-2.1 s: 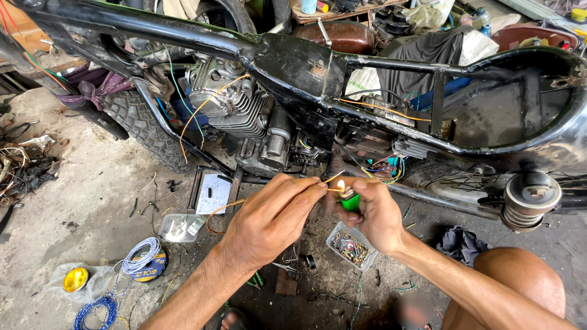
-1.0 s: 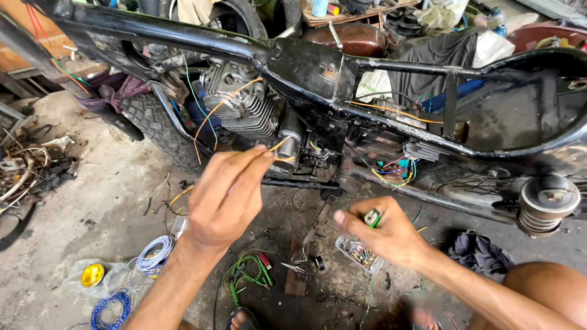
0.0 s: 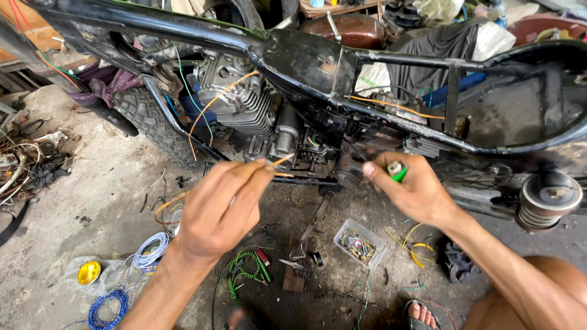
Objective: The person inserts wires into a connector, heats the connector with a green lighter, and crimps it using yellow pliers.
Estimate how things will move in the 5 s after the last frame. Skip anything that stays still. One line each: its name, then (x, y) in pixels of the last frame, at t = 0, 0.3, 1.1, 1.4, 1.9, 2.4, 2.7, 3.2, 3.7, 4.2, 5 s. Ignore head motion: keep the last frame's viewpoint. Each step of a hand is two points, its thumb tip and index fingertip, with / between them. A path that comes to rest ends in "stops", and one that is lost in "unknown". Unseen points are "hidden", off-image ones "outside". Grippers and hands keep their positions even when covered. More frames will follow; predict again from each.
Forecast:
green lighter: (397, 172) (386, 201) (389, 194) (399, 190) (391, 193) (396, 183) (400, 192) (400, 190) (379, 195) (362, 193) (346, 271)
pair of orange wires: (276, 168) (307, 178) (332, 178) (327, 176) (332, 184) (335, 180) (330, 179) (338, 184) (329, 189) (321, 190) (316, 211)
left hand: (272, 177)/(285, 177) (296, 189)/(308, 184) (323, 181)/(330, 177) (317, 181)/(322, 177) (328, 190)/(333, 185) (318, 189)/(334, 186) (316, 191)/(331, 190) (323, 190)/(337, 187) (325, 195)/(327, 187) (322, 200)/(317, 185) (313, 221)/(317, 216)
right hand: (368, 175)/(367, 186) (346, 194)/(342, 199) (351, 179)/(346, 180) (355, 179)/(359, 171) (344, 184)/(344, 179) (359, 174)/(355, 174) (363, 184)/(356, 174) (358, 180)/(348, 174) (341, 186)/(341, 182) (330, 188)/(331, 179) (345, 280)/(350, 279)

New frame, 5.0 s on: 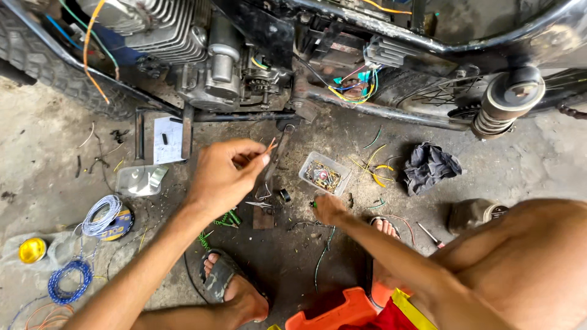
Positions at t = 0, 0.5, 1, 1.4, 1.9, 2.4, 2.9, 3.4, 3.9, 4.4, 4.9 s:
green lighter: (314, 204) (322, 216) stops
pair of orange wires: (270, 148) (284, 164) (277, 165) (270, 168) (264, 171) (267, 173) (270, 175) (269, 176) (265, 178) (258, 178) (209, 164)
left hand: (268, 159)/(272, 153) (280, 171)/(285, 167) (275, 171)/(279, 168) (265, 174)/(271, 171) (262, 177)/(266, 174) (265, 178)/(269, 175) (265, 180)/(269, 178) (265, 181)/(269, 178) (262, 184)/(265, 181) (254, 184)/(258, 181) (238, 173)/(231, 164)
right hand: (314, 213)/(318, 211) (335, 179)/(335, 177) (323, 182)/(317, 179) (325, 179)/(321, 176) (322, 187)/(323, 184) (325, 182)/(322, 183) (333, 187)/(330, 186) (327, 185)/(329, 185) (329, 190)/(334, 192) (326, 186)/(327, 184) (256, 151)/(256, 152)

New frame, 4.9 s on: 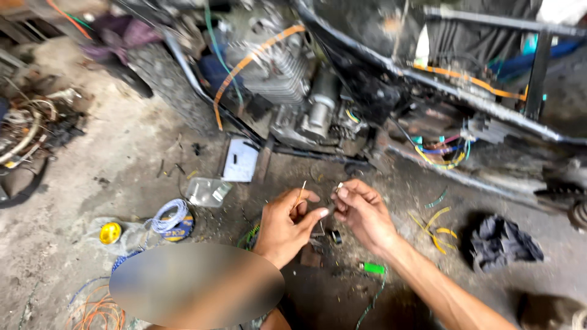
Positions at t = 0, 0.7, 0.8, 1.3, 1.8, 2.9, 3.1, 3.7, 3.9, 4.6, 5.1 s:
pair of orange wires: (299, 198) (149, 82) (131, 53) (112, 27) (140, 2) outside outside outside outside (143, 62) (263, 120)
small brass connector: (340, 186) (179, 80) (163, 49) (135, 5) hidden hidden hidden hidden hidden hidden (334, 119)
left hand: (323, 212)/(319, 202) (174, 91)/(167, 83) (155, 59)/(148, 47) (134, 11)/outside outside outside outside outside outside (173, 55)/(183, 54) (316, 121)/(326, 116)
right hand: (339, 193)/(339, 195) (188, 80)/(194, 95) (170, 44)/(174, 64) outside/(150, 6) outside outside outside outside outside (177, 50)/(160, 21) (353, 122)/(341, 117)

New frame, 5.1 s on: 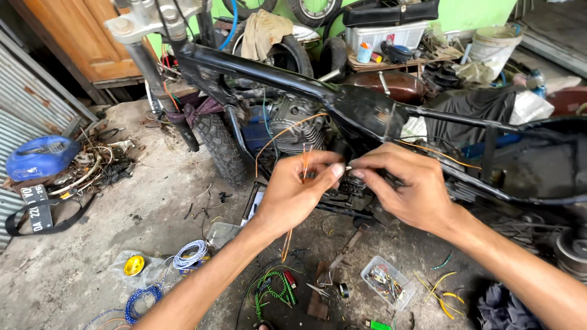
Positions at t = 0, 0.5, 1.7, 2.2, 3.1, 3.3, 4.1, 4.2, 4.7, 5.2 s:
pair of orange wires: (305, 167) (358, 199) (371, 232) (356, 227) (364, 229) (363, 228) (362, 231) (362, 233) (363, 233) (365, 240)
small brass connector: (348, 168) (403, 196) (388, 231) (386, 233) (385, 233) (381, 239) (384, 233) stops
left hand: (337, 169)/(343, 167) (358, 206)/(380, 213) (372, 227)/(378, 226) (374, 237)/(378, 232) (377, 230)/(375, 227) (376, 227)/(374, 224) (381, 227)/(381, 227) (381, 229)/(380, 228) stops
right hand: (358, 168)/(352, 165) (412, 197)/(404, 191) (392, 232)/(387, 227) (394, 236)/(388, 233) (389, 240)/(387, 232) (387, 244)/(383, 232) (389, 239)/(383, 234) (388, 237)/(384, 234) stops

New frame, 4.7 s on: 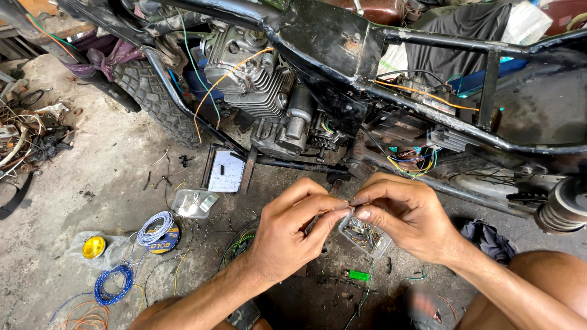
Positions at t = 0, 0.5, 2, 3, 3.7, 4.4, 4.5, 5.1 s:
pair of orange wires: (323, 214) (324, 224) (326, 206) (325, 185) (354, 203) (351, 204) (352, 205) (350, 210)
small brass connector: (352, 208) (354, 209) hidden (351, 179) (363, 201) hidden hidden hidden
left hand: (346, 209)/(345, 206) (345, 214)/(348, 210) (333, 188)/(349, 189) (341, 181)/(341, 185) (352, 199)/(357, 199) (343, 204)/(346, 200) (341, 204)/(345, 202) (345, 205)/(347, 207)
right hand: (359, 213)/(353, 208) (357, 212)/(356, 210) (351, 194)/(346, 190) (366, 186)/(361, 173) (371, 204)/(362, 199) (368, 207)/(363, 194) (368, 209)/(362, 197) (365, 211)/(357, 203)

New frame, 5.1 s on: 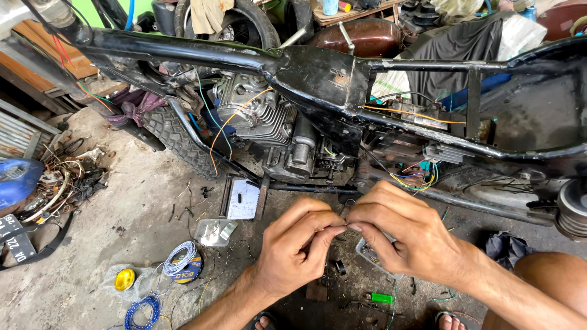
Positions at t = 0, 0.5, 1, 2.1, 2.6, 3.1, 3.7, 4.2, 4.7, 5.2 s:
pair of orange wires: (342, 226) (309, 208) (316, 218) (329, 222) (334, 226) (325, 229) (317, 224) (317, 227) (311, 232) (309, 231)
left hand: (337, 221)/(339, 223) (342, 222)/(340, 224) (330, 217)/(327, 215) (334, 224)/(333, 218) (328, 225)/(334, 223) (346, 229)/(341, 213) (335, 222)/(335, 218) stops
right hand: (355, 226)/(349, 219) (356, 224)/(349, 214) (357, 214)/(342, 204) (357, 221)/(348, 219) (356, 220)/(343, 214) (356, 221)/(355, 214) (354, 225)/(357, 203) (353, 229)/(354, 207) (353, 229)/(358, 205) (354, 228)/(364, 208)

